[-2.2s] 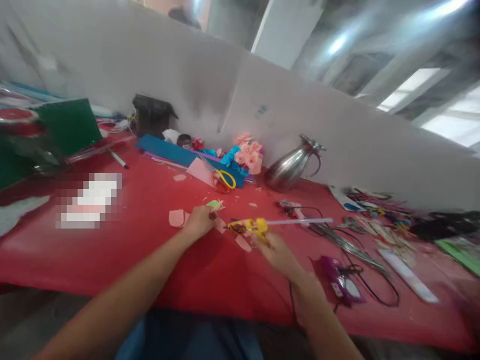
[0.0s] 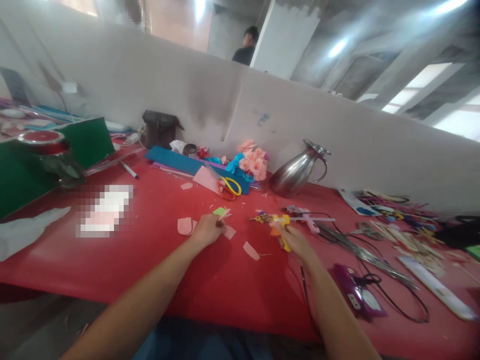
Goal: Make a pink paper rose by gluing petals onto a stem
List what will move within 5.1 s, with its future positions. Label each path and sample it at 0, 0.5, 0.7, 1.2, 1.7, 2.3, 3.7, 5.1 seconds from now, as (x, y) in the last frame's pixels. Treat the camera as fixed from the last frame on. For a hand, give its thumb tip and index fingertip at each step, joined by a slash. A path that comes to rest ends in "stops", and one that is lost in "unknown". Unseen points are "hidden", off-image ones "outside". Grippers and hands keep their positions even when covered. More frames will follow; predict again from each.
yellow hot glue gun: (281, 222) (289, 228) stops
thin stem with pink paper bud: (223, 216) (231, 213) (232, 215) (228, 204) (215, 188) (220, 194) (232, 209) (230, 210)
pink paper petal: (229, 232) (235, 224) (231, 226) (234, 222) (243, 199) (236, 208) stops
left hand: (224, 230)/(224, 230) (227, 222)/(234, 212) (228, 223)/(234, 211) (227, 214)/(228, 206) (213, 194)/(216, 201) (219, 200)/(218, 204) (234, 216)/(229, 212) (233, 215)/(229, 213)
right hand: (276, 223)/(277, 235) (244, 222)/(239, 214) (234, 222)/(227, 216) (234, 214)/(231, 215) (248, 196)/(248, 194) (240, 202)/(240, 201) (242, 204)/(239, 204) (241, 204)/(238, 205)

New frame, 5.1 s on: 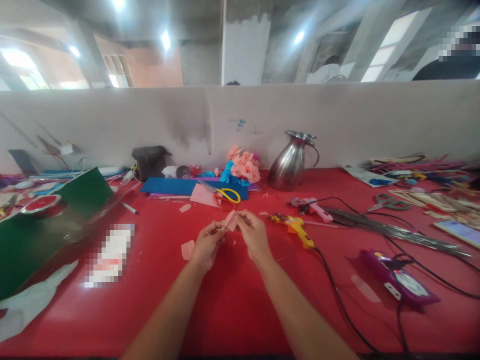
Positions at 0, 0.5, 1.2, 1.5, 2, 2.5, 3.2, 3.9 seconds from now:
right hand: (235, 215)/(233, 216) (232, 218)/(235, 212) (229, 220)/(233, 211) (229, 219)/(232, 213) (230, 222)/(229, 227) (231, 222)/(230, 227) (229, 223)/(232, 230) (229, 223)/(229, 228)

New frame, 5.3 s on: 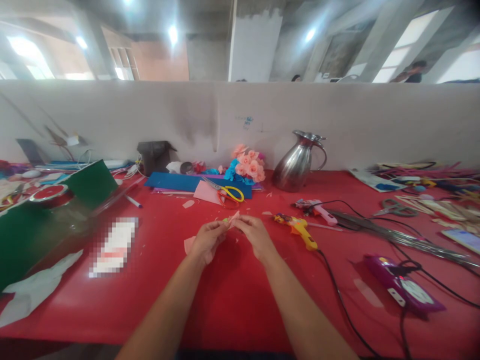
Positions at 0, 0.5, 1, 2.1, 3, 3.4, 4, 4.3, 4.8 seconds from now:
thin stem with pink paper bud: (233, 219) (232, 219) (232, 219) (222, 213) (220, 215) (220, 215) (221, 216) (221, 216) (228, 223)
right hand: (232, 221)/(229, 223) (233, 221)/(230, 224) (232, 221)/(230, 222) (223, 228)/(224, 223) (222, 229)/(217, 232) (222, 230)/(217, 235) (221, 232)/(214, 235) (228, 224)/(226, 223) (231, 220)/(232, 220)

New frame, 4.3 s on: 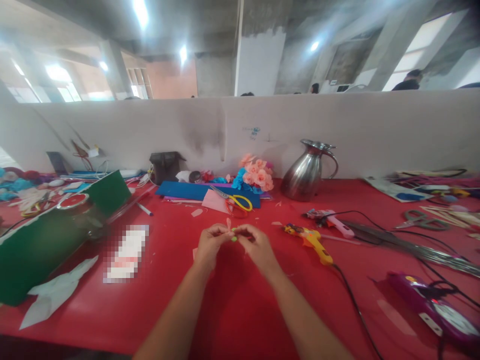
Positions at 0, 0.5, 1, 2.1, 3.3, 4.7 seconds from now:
thin stem with pink paper bud: (229, 226) (236, 234) (237, 234) (238, 233) (177, 211) (236, 227)
left hand: (233, 234)/(231, 236) (239, 236)/(236, 239) (239, 239)/(238, 238) (239, 238)/(242, 239) (183, 210)/(184, 214) (233, 232)/(234, 240)
right hand: (237, 234)/(234, 234) (239, 230)/(240, 231) (245, 226)/(244, 227) (237, 235)/(242, 219) (226, 242)/(222, 240) (232, 269)/(227, 259)

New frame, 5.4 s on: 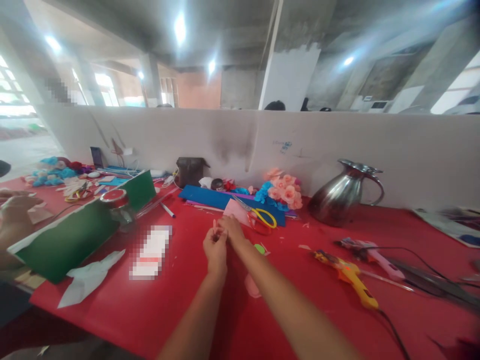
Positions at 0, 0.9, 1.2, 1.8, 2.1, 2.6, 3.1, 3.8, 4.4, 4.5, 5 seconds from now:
yellow hot glue gun: (348, 271) (348, 271) (348, 271) (347, 273) (348, 269) (336, 274) (315, 273) (312, 270) (315, 271) (312, 274) (338, 266)
thin stem with pink paper bud: (215, 227) (262, 234) (259, 234) (268, 254) (270, 257) (271, 257) (272, 257) (273, 258) (273, 259) (273, 259) (268, 253)
pink paper petal: (222, 226) (282, 250) (279, 250) (274, 268) (275, 270) (274, 269) (274, 270) (274, 270) (274, 269) (274, 270) (273, 266)
left hand: (226, 230)/(223, 232) (276, 250)/(272, 250) (276, 247)/(272, 250) (269, 263)/(266, 257) (269, 266)/(267, 259) (266, 266)/(266, 259) (270, 267)/(267, 261) (275, 269)/(268, 262) (272, 267)/(269, 262) (272, 268)/(269, 262) (267, 263)/(267, 257)
right hand: (217, 229)/(218, 230) (277, 249)/(276, 248) (277, 248)/(274, 250) (352, 292)/(348, 286) (337, 279)/(336, 274) (331, 279)/(328, 279) (310, 280)/(302, 266) (306, 277)/(301, 267) (308, 279)/(305, 271) (308, 283)/(304, 273) (334, 264)/(342, 274)

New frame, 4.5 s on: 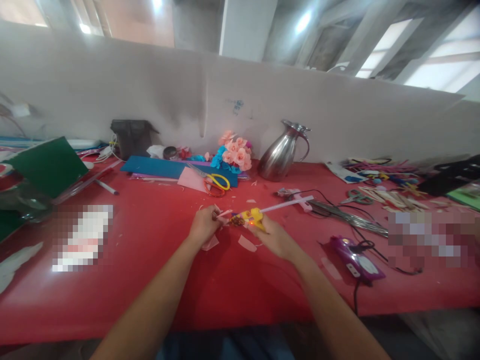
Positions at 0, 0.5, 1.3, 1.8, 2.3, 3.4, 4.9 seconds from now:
yellow hot glue gun: (253, 218) (274, 208) stops
thin stem with pink paper bud: (225, 213) (221, 209) (216, 203) (218, 200) (223, 205) (219, 207) (227, 203)
pink paper petal: (224, 222) (224, 218) (225, 214) (224, 213) (226, 213) (222, 218) (237, 203)
left hand: (224, 221)/(222, 217) (220, 217)/(220, 212) (223, 211)/(219, 204) (223, 210)/(220, 204) (220, 214)/(224, 206) (220, 216)/(221, 209) (230, 211)/(227, 212)
right hand: (249, 225)/(248, 218) (272, 207)/(277, 213) (228, 210)/(226, 210) (226, 212)/(224, 211) (226, 211)/(223, 210) (227, 215)/(222, 209) (241, 199)/(238, 202)

